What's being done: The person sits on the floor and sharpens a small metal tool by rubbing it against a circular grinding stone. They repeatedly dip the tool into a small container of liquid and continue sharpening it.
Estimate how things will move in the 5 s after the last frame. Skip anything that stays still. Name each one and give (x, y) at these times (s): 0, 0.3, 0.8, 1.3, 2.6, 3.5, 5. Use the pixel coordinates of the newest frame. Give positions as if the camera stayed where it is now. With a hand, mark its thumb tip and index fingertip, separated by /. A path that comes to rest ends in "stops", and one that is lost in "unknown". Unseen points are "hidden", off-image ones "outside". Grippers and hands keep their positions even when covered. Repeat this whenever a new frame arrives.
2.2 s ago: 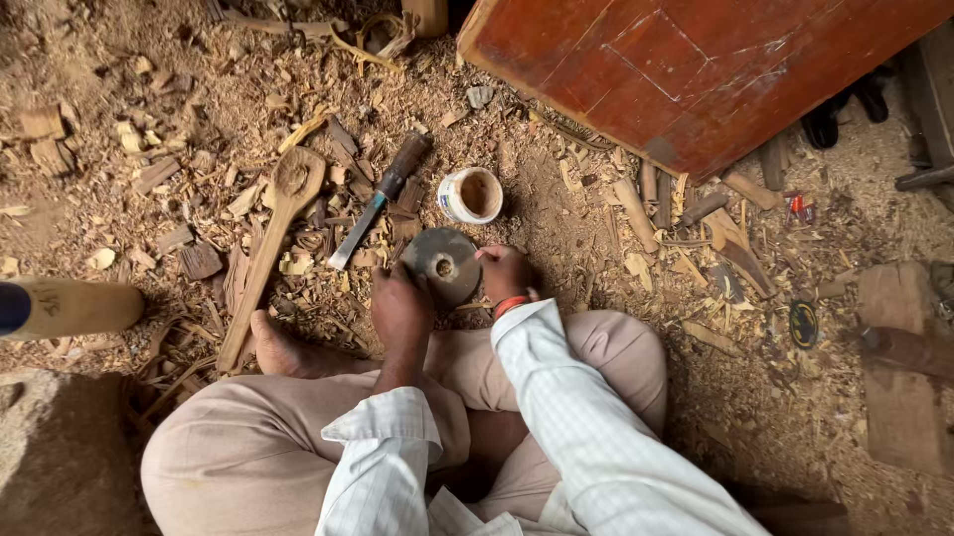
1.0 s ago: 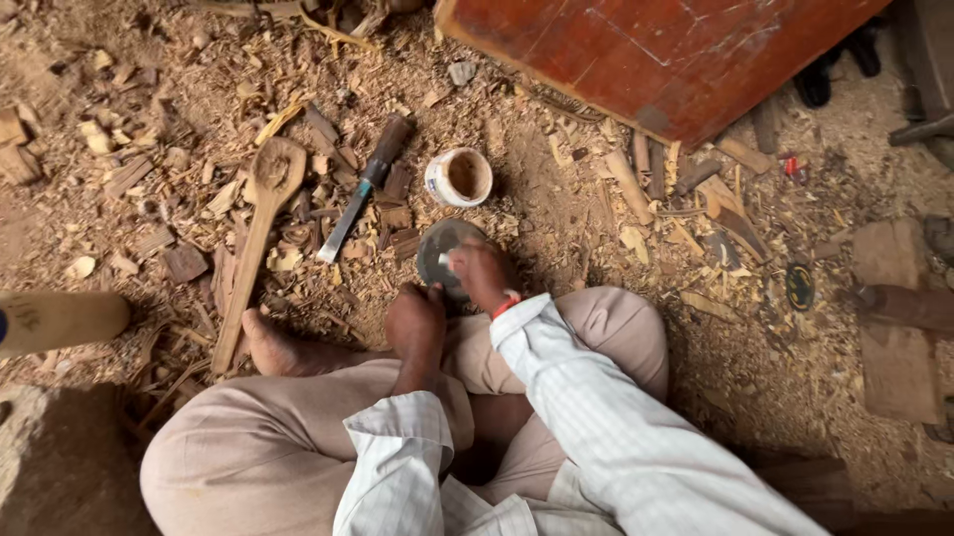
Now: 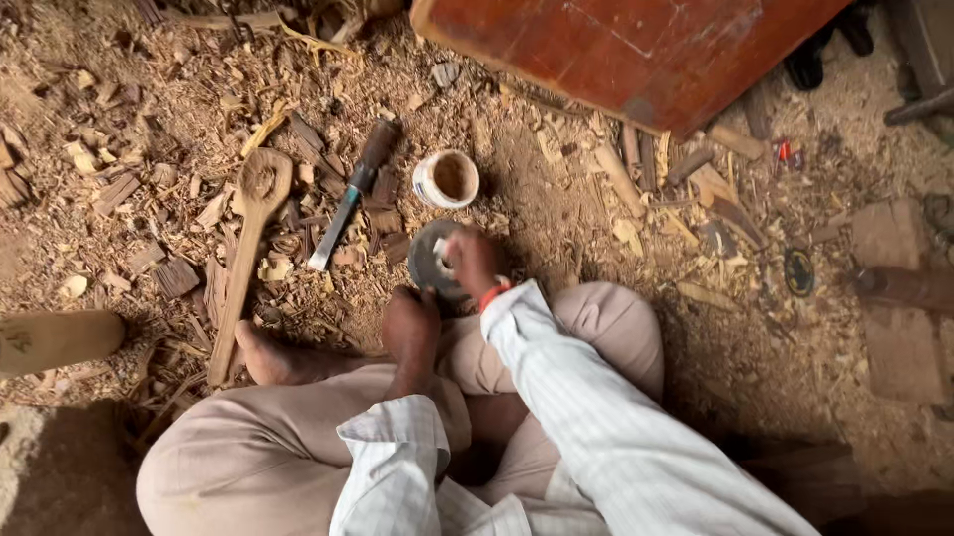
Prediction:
small thin metal chisel blade: (441, 249) (503, 240) (502, 207) (495, 222) (447, 265) (443, 243) (447, 250)
small white plastic container: (446, 179) (446, 179) (457, 182) (467, 190) (431, 174) stops
left hand: (434, 293)/(419, 305) (437, 246)/(403, 212) (465, 214)/(448, 145) (463, 219)/(470, 162) (305, 243)/(301, 218) (414, 281)/(403, 286) (490, 398)/(485, 403)
right hand: (450, 255)/(449, 258) (500, 239)/(485, 213) (524, 220)/(521, 211) (496, 219)/(492, 220) (462, 274)/(446, 259) (447, 250)/(445, 254) (453, 251)/(451, 250)

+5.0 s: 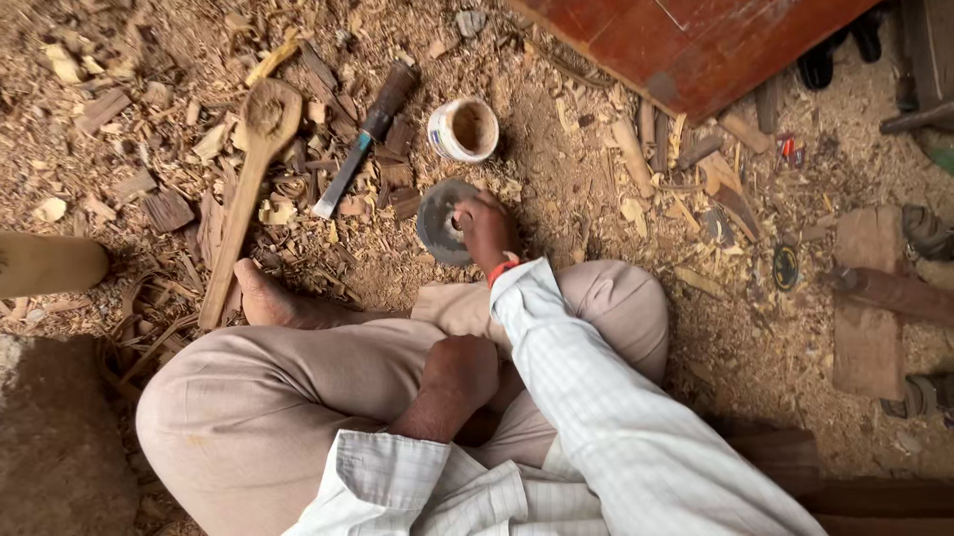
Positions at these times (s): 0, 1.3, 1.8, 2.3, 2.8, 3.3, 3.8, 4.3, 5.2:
left hand: (492, 367)/(485, 372) (490, 365)/(486, 368) (492, 362)/(482, 365) (492, 367)/(485, 369) (494, 366)/(487, 370) (493, 363)/(488, 368) (493, 366)/(487, 369) (497, 361)/(486, 366) (438, 278)/(417, 239)

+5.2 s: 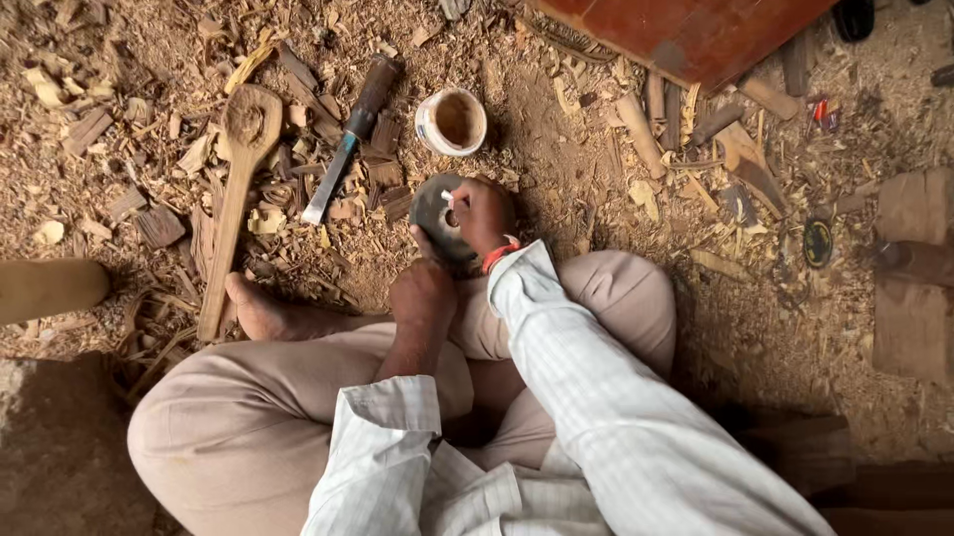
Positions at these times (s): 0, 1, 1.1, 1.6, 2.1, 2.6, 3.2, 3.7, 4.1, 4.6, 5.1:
small thin metal chisel blade: (449, 198) (447, 213) (448, 203) (445, 216) (444, 205) (441, 213) (439, 222) (440, 234) (441, 245) (444, 262) (374, 262)
left hand: (433, 275)/(410, 236) (438, 264)/(414, 243) (440, 269)/(410, 238) (430, 273)/(404, 232) (432, 271)/(427, 266) (431, 266)/(411, 227) (436, 265)/(421, 252) (446, 280)/(420, 259) (418, 235)/(444, 250) (423, 199)/(430, 250) (323, 192)/(352, 224)
right hand: (456, 206)/(457, 205) (456, 210)/(458, 218) (456, 211)/(458, 218) (451, 214)/(449, 215) (452, 206)/(454, 212) (447, 213)/(446, 213) (447, 210)/(447, 213) (437, 224)/(439, 218) (426, 268)/(420, 257) (702, 278)/(700, 276) (726, 219)/(697, 205)

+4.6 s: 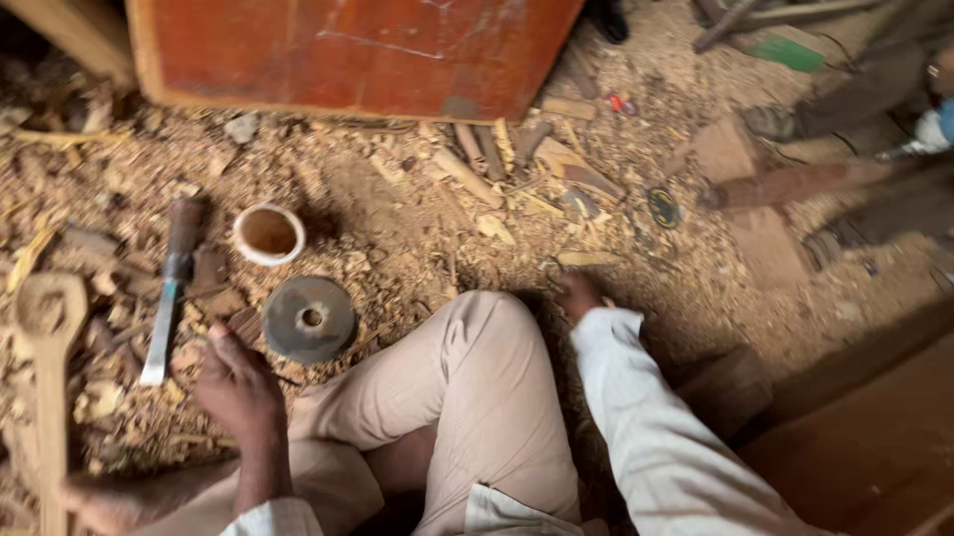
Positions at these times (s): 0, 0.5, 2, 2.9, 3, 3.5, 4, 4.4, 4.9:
small thin metal chisel blade: (271, 374) (193, 407) (162, 409) (157, 406) (154, 409) (128, 411) (133, 414) (163, 426) hidden
small abrasive piece with yellow marking: hidden (498, 225) (235, 414) (218, 413) (218, 414) (229, 415) (208, 413) (223, 435) (215, 427)
left hand: (220, 325)/(253, 369) (104, 363)/(147, 381) (63, 372)/(128, 398) (50, 381)/(128, 401) (42, 387)/(123, 406) (19, 394)/(105, 414) (45, 386)/(125, 408) (57, 380)/(128, 406) (53, 393)/(128, 416)
right hand: (562, 272)/(560, 270) (517, 226)/(492, 222) (244, 409)/(239, 391) (216, 433)/(211, 400) (216, 438)/(212, 397) (220, 443)/(226, 419) (218, 426)/(220, 413) (211, 432)/(212, 421) (218, 442)/(211, 439)

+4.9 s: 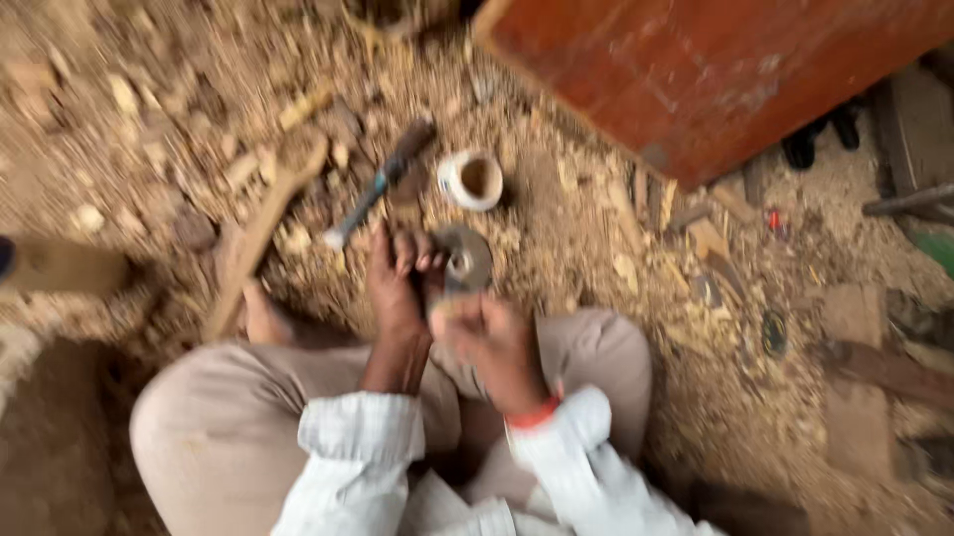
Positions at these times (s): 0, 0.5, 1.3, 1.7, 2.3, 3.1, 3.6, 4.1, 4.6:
small thin metal chisel blade: hidden hidden hidden hidden hidden hidden (428, 286) (429, 279) (395, 257)
small abrasive piece with yellow marking: (452, 305) (444, 277) (442, 284) (437, 273) (440, 291) (447, 265) (457, 326) (463, 314) (469, 303)
left hand: (375, 214)/(405, 260) (392, 230)/(416, 273) (376, 224)/(400, 269) (384, 220)/(409, 267) (380, 217)/(406, 265) (390, 227)/(417, 269) (388, 209)/(413, 263) (398, 204)/(429, 240) (353, 191)/(383, 255)
right hand: (450, 318)/(441, 313) (454, 316)/(453, 308) (449, 312)/(447, 305) (449, 306)/(450, 298) (444, 315)/(443, 310) (451, 304)/(456, 303) (451, 322)/(455, 321) (456, 300)/(465, 297) (472, 332)/(473, 321)

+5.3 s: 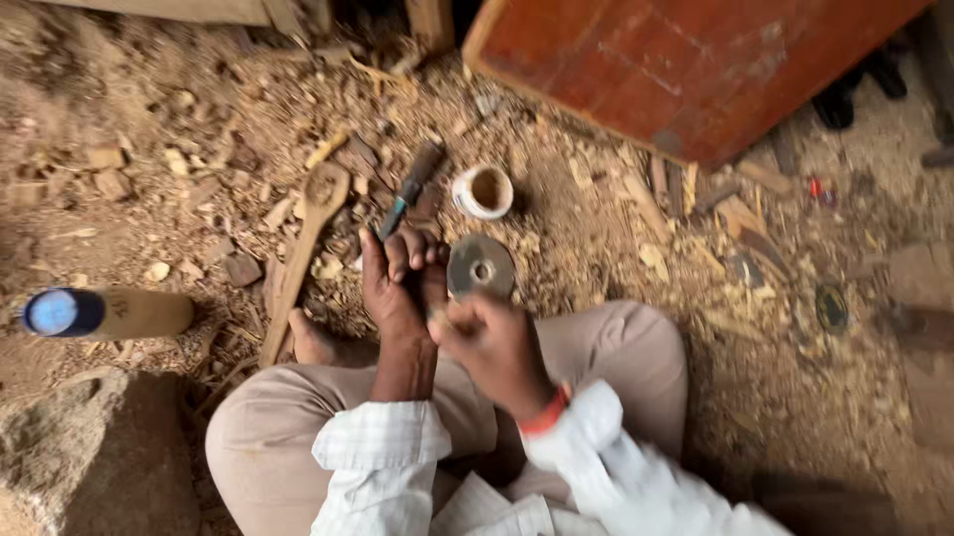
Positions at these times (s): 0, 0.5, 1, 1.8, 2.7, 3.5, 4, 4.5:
small thin metal chisel blade: (413, 286) hidden hidden hidden (415, 289) (477, 279) (507, 203) (497, 193)
small abrasive piece with yellow marking: (452, 311) (431, 274) (439, 284) (458, 314) (611, 255) (558, 190) stops
left hand: (360, 221)/(398, 269) (386, 239)/(413, 262) (391, 241)/(418, 281) (388, 241)/(410, 262) (381, 233)/(402, 285) (464, 275)/(505, 277) (467, 295)/(457, 315) (464, 288)/(454, 305)
right hand: (432, 310)/(450, 311) (440, 303)/(441, 296) (451, 311)/(464, 313) (454, 313)/(459, 314) (609, 265)/(601, 252) (483, 306)/(481, 282) (527, 219)/(511, 201) (507, 188)/(500, 190)

